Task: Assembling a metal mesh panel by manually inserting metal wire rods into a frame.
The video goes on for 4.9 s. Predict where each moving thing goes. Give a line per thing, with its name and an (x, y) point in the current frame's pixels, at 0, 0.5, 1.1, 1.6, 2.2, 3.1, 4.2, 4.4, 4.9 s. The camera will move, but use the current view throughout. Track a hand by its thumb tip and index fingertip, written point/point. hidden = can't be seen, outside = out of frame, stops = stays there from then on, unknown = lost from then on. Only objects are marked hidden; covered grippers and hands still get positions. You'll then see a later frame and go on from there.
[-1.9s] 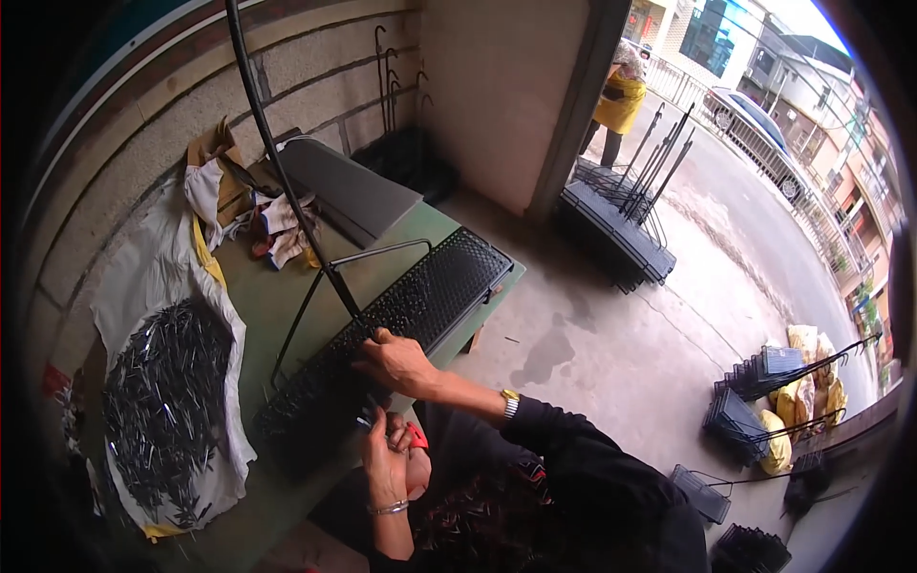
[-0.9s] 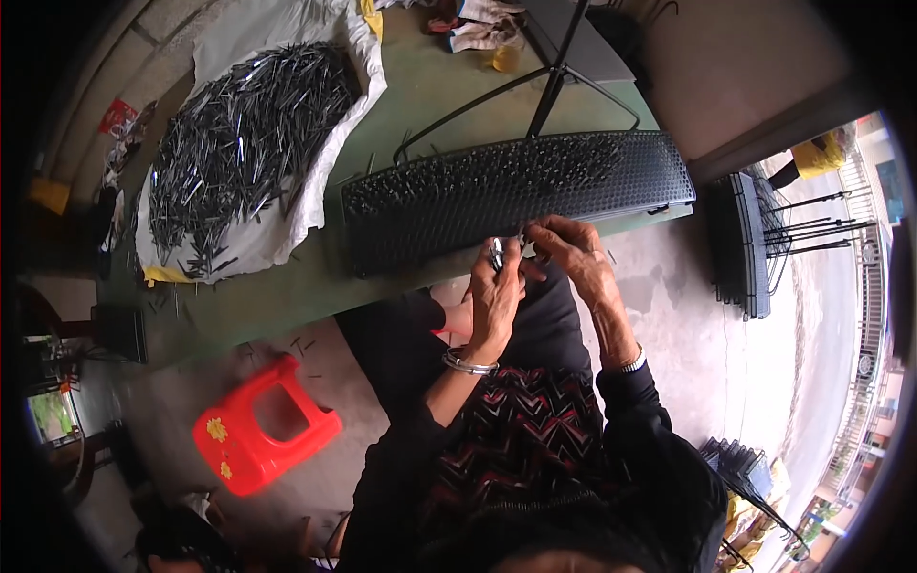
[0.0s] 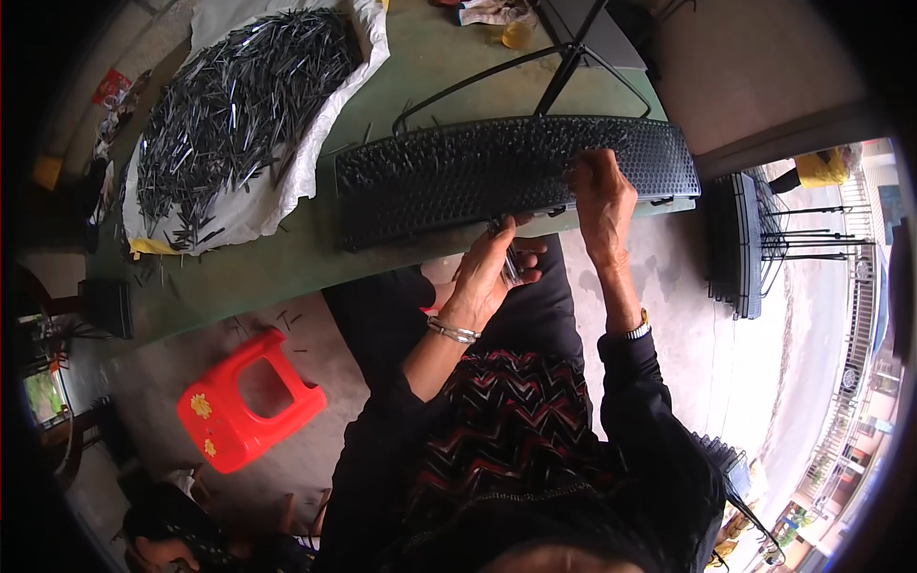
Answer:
bunch of thin metal rods: (506, 255) (498, 249) (496, 247) (499, 246) (504, 256) (495, 244) (482, 237) stops
left hand: (511, 215)/(526, 223) (510, 223)/(526, 231) (522, 232)/(534, 235) (527, 233)/(536, 234) (510, 223)/(524, 223) (515, 232)/(527, 236) (506, 225)/(517, 228) stops
right hand: (585, 162)/(584, 160) (575, 161)/(576, 161) (535, 217)/(534, 212) (541, 221)/(539, 220) (573, 160)/(576, 159) (538, 201)/(536, 196) (536, 151)/(539, 147) (533, 150)/(538, 144) (552, 180)/(553, 176)

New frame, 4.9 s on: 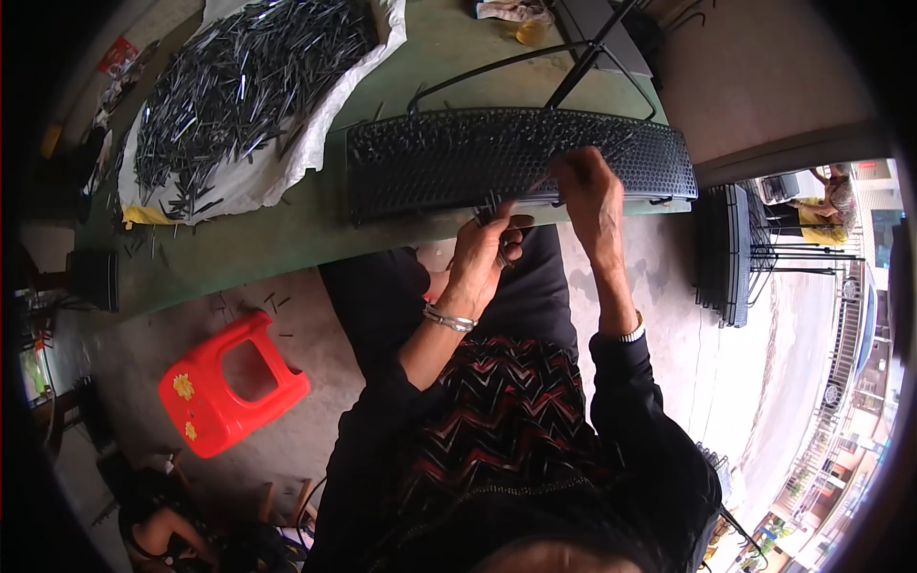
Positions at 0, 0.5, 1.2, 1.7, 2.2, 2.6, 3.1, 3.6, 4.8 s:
right hand: (560, 169)/(560, 165) (546, 146)/(550, 139) (576, 149)/(577, 147) (547, 151)/(549, 146) (544, 196)/(545, 192) (577, 153)/(581, 151) (567, 153)/(569, 150) (557, 162)/(558, 155) (530, 208)/(528, 205)

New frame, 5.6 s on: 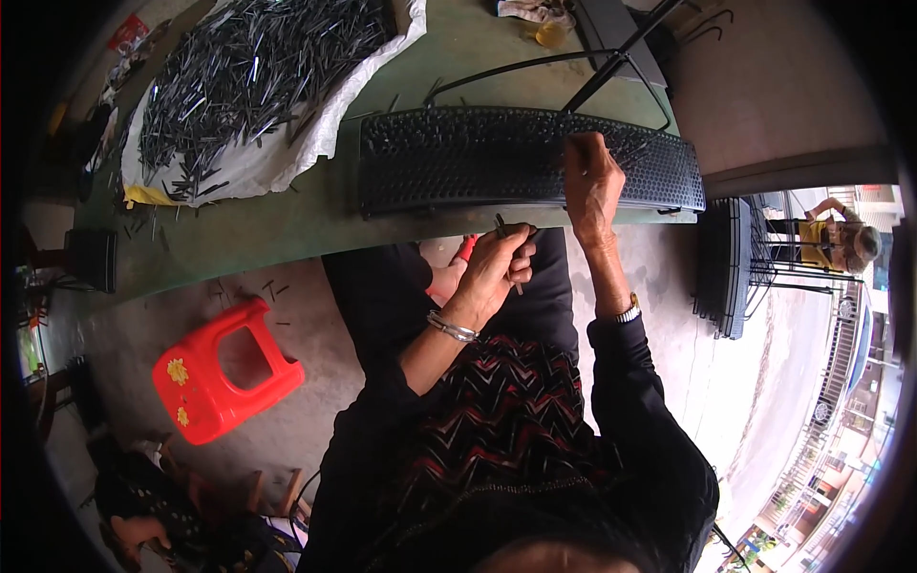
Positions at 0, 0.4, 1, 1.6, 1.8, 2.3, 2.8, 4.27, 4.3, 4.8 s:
bunch of thin metal rods: (506, 239) (508, 228) (513, 233) (517, 235) (525, 240) (506, 225) (500, 216) (506, 218) stops
left hand: (525, 220)/(535, 234) (519, 219)/(542, 241) (534, 228)/(549, 243) (537, 232)/(549, 251) (546, 238)/(548, 260) (526, 223)/(542, 237) (516, 209)/(534, 218) (524, 215)/(533, 232) (525, 216)/(533, 233) (524, 223)/(539, 232)
right hand: (573, 144)/(575, 141) (570, 142)/(573, 140) (555, 151)/(557, 144) (545, 193)/(549, 181) (547, 228)/(540, 223) (588, 159)/(587, 154) (574, 159)/(576, 153) (560, 133)/(565, 136) (559, 132)/(565, 135) (550, 134)/(554, 133)

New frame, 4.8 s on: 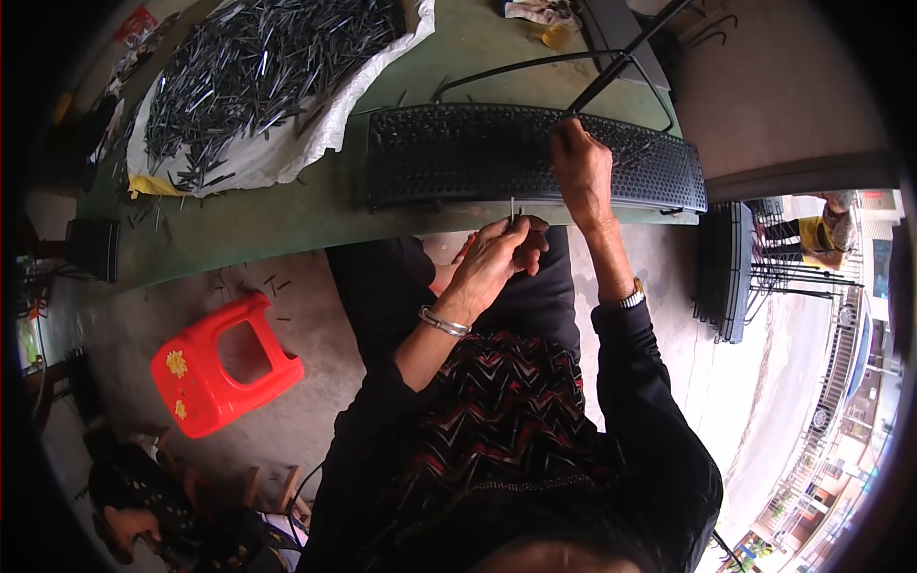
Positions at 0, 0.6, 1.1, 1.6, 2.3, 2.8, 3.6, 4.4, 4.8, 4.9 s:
bunch of thin metal rods: (514, 215) (514, 213) (523, 231) (535, 235) hidden hidden hidden hidden hidden hidden
left hand: (529, 219)/(544, 228) (521, 215)/(545, 222) (529, 219)/(554, 225) (544, 239)/(565, 246) (523, 235)/(544, 243) (505, 227)/(524, 233) (335, 63)/(301, 69) (317, 64)/(295, 46) (310, 67)/(284, 57) (304, 65)/(291, 58)
right hand: (556, 132)/(560, 132) (545, 142)/(545, 136) (538, 195)/(539, 183) (547, 218)/(545, 225) (573, 155)/(572, 150) (559, 158)/(562, 148) (509, 200)/(508, 194) (502, 210)/(500, 201) (509, 194)/(506, 191) (499, 173)/(497, 174)

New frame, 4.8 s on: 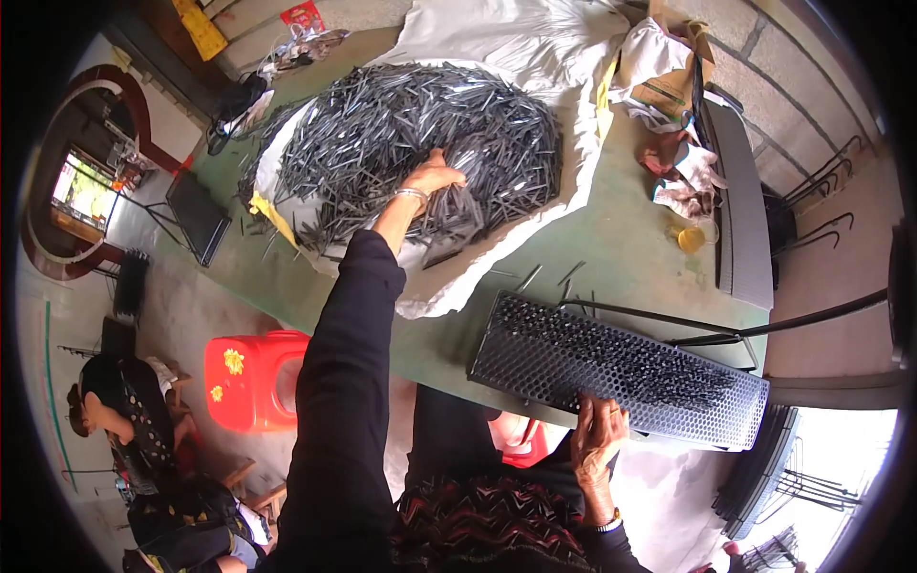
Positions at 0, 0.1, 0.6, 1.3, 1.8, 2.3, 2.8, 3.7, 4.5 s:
bunch of thin metal rods: hidden (443, 174) (431, 211) (411, 196) (409, 218) (405, 217) (399, 203) (399, 231) (420, 225)
left hand: (463, 182)/(440, 153) (458, 183)/(447, 161) (431, 186)/(438, 186) (427, 205)/(422, 198) (421, 220)/(428, 212) (426, 223)/(422, 212) (406, 180)/(409, 181) (398, 204)/(400, 207) (424, 204)/(428, 199)
right hand: (590, 401)/(589, 399) (589, 388)/(587, 387) (440, 202)/(440, 183) (380, 212)/(413, 181) (381, 218)/(405, 194) (417, 188)/(416, 186) (427, 218)/(423, 231) (440, 221)/(445, 234) (445, 222)/(448, 211)

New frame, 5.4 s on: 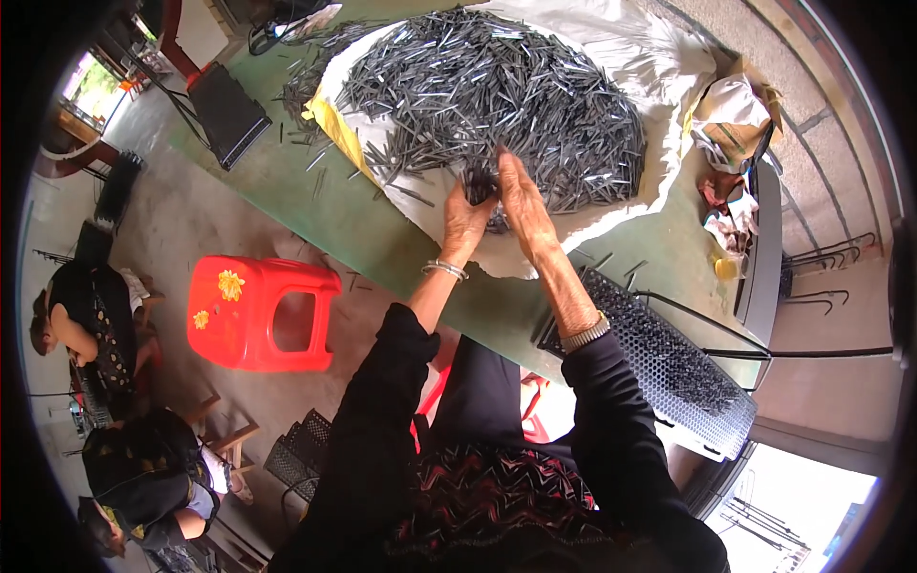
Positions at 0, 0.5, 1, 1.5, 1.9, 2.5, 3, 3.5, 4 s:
bunch of thin metal rods: (481, 183) (483, 194) (516, 195) (568, 268) (561, 346) (572, 385) stops
left hand: (497, 192)/(488, 177) (470, 163)/(470, 164) (534, 175)/(536, 178) (592, 274)/(591, 276) (583, 356)/(583, 354) (590, 399)/(585, 405) (594, 402)/(587, 411) (598, 409)/(590, 417) (595, 404)/(597, 397)
right hand: (507, 160)/(501, 156) (542, 175)/(518, 180) (566, 175)/(535, 181) (610, 248)/(599, 255) (664, 305)/(666, 307) (631, 307)/(637, 309) (624, 311)/(630, 312) (611, 368)/(608, 363) (644, 353)/(643, 351)

